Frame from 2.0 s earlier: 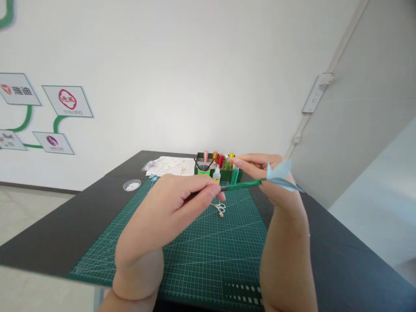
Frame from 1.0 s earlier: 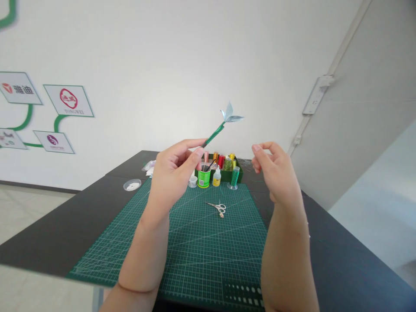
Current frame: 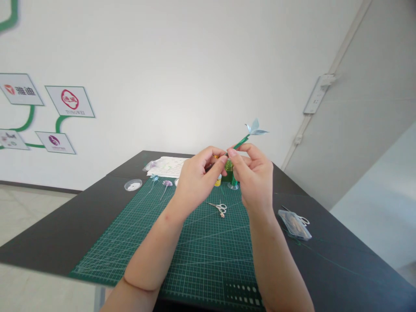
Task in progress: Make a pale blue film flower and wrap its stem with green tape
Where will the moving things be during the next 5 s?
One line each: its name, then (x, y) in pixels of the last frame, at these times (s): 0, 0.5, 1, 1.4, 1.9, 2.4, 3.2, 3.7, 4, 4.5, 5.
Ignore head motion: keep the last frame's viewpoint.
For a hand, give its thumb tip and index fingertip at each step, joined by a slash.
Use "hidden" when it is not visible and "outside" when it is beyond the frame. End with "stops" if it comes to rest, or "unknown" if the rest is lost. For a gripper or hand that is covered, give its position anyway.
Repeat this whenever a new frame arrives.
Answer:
pale blue film flower on a green-wrapped dark stick: (239, 144) (238, 147) (237, 150) (240, 152) (242, 152) (239, 151) (238, 149) (238, 149) (238, 149) (244, 150) (241, 154)
left hand: (227, 158)/(231, 160) (230, 163)/(229, 159) (228, 166)/(231, 172) (228, 165)/(229, 176) (226, 172)/(229, 175) (225, 169)/(224, 176) (229, 170)/(223, 172) (227, 170)/(223, 175) (225, 171)/(221, 177) (223, 167)/(222, 168) (226, 182)/(242, 181)
right hand: (228, 149)/(232, 156) (227, 153)/(234, 161) (226, 158)/(234, 167) (230, 160)/(238, 168) (235, 160)/(241, 167) (232, 159)/(238, 166) (232, 157)/(236, 163) (231, 157)/(236, 163) (230, 157)/(235, 164) (237, 158)/(242, 167) (237, 163)/(241, 172)

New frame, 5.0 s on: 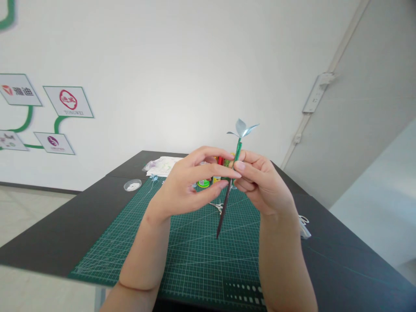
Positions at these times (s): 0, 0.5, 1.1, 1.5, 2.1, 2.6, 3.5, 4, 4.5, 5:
pale blue film flower on a green-wrapped dark stick: (238, 153) (229, 163) (227, 162) (231, 161) (234, 155) (243, 150) (241, 150) (243, 147) (253, 143) (246, 147)
left hand: (224, 181)/(240, 179) (227, 193)/(233, 193) (225, 190)/(228, 194) (227, 194)/(228, 196) (229, 191)/(238, 189) (228, 175)/(230, 177) (229, 174)/(227, 177) (228, 172)/(227, 183) (242, 183)/(234, 159) (234, 171)/(236, 167)
right hand: (234, 161)/(238, 171) (229, 173)/(235, 179) (228, 170)/(232, 179) (232, 170)/(237, 178) (231, 166)/(237, 174) (233, 157)/(239, 166) (231, 160)/(238, 169) (236, 157)/(241, 169) (246, 154)/(249, 166) (239, 155)/(243, 166)

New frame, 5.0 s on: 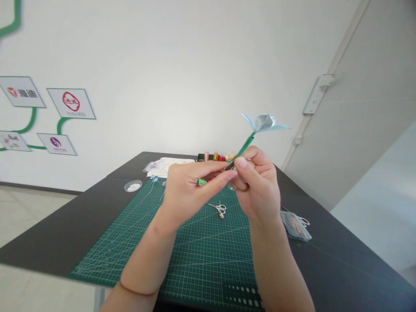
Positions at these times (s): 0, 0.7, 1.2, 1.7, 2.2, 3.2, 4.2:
pale blue film flower on a green-wrapped dark stick: (244, 148) (242, 146) (240, 152) (237, 149) (235, 151) (243, 207) (251, 191)
left hand: (232, 173)/(235, 168) (230, 168)/(235, 171) (228, 167)/(226, 179) (227, 162)/(219, 161) (225, 165)/(216, 169) (229, 206)/(223, 212) (228, 202)/(220, 205)
right hand: (237, 157)/(240, 167) (236, 156)/(238, 167) (231, 158)/(235, 168) (228, 158)/(228, 165) (225, 159)/(224, 165) (265, 172)/(259, 169) (232, 173)/(225, 173)

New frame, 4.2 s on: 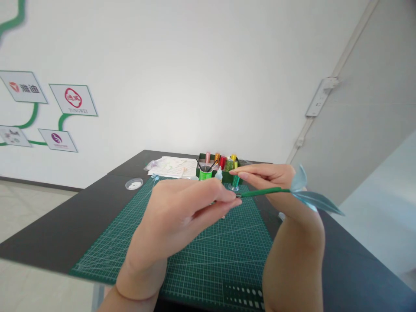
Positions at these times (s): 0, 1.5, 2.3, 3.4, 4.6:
pale blue film flower on a green-wrapped dark stick: (259, 192) (244, 155) (234, 150) (238, 198) (256, 201)
left hand: (235, 203)/(227, 206) (230, 167)/(233, 165) (222, 162)/(227, 159) (225, 197)/(224, 204) (232, 204)/(220, 207)
right hand: (237, 173)/(229, 173) (247, 162)/(240, 158) (225, 169)/(216, 165) (275, 170)/(261, 178) (242, 164)/(233, 169)

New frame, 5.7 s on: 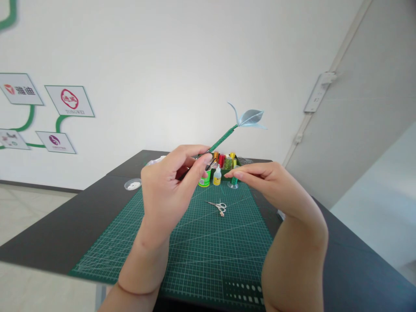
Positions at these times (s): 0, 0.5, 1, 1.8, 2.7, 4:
pale blue film flower on a green-wrapped dark stick: (222, 139) (212, 136) (222, 141) (216, 143) (239, 204) (250, 221)
left hand: (206, 156)/(209, 152) (199, 153)/(201, 150) (209, 156)/(211, 153) (204, 157)/(208, 155) (225, 205)/(221, 210) (229, 221)/(225, 221)
right hand: (232, 172)/(226, 180) (275, 139)/(268, 150) (241, 161)/(227, 151) (220, 175)/(212, 179) (248, 170)/(236, 172) (228, 172)/(222, 178)

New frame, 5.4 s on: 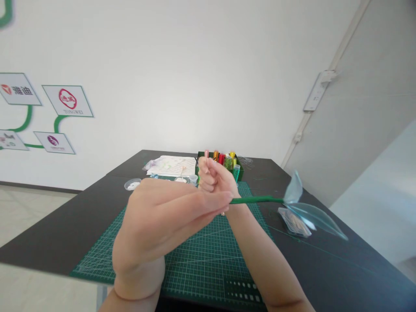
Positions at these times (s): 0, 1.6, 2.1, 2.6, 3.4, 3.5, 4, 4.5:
pale blue film flower on a green-wrapped dark stick: hidden (246, 181) (242, 170) (239, 159) (232, 165) (231, 165) (241, 201) (248, 224)
right hand: (205, 157)/(203, 174) (206, 161)/(205, 155) (241, 157)/(230, 148) (233, 173)/(217, 158) (264, 189)/(249, 199) (265, 193)/(253, 203) (289, 191)/(278, 189) (247, 158)/(236, 159)

